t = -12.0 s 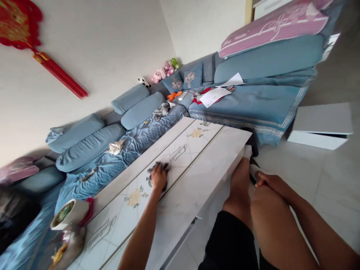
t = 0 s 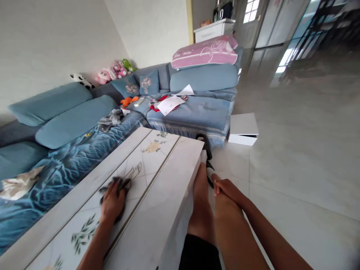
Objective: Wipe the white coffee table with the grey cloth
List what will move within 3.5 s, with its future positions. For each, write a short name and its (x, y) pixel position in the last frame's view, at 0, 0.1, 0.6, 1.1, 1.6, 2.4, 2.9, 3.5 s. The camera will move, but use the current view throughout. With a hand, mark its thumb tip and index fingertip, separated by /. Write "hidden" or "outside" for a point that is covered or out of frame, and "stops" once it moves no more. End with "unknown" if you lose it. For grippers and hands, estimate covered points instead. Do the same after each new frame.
grey cloth: (116, 194) (139, 166) (191, 166) (173, 173) (156, 181) (151, 178) outside (149, 269)
left hand: (122, 189)/(119, 181) (144, 164)/(142, 158) (191, 171)/(199, 164) unknown
right hand: (214, 180)/(218, 193) (215, 181)/(219, 194) (215, 185)/(218, 198) (212, 181)/(217, 193) (214, 186)/(217, 197) (216, 187)/(220, 198) (211, 183)/(218, 193) (215, 184)/(220, 194)

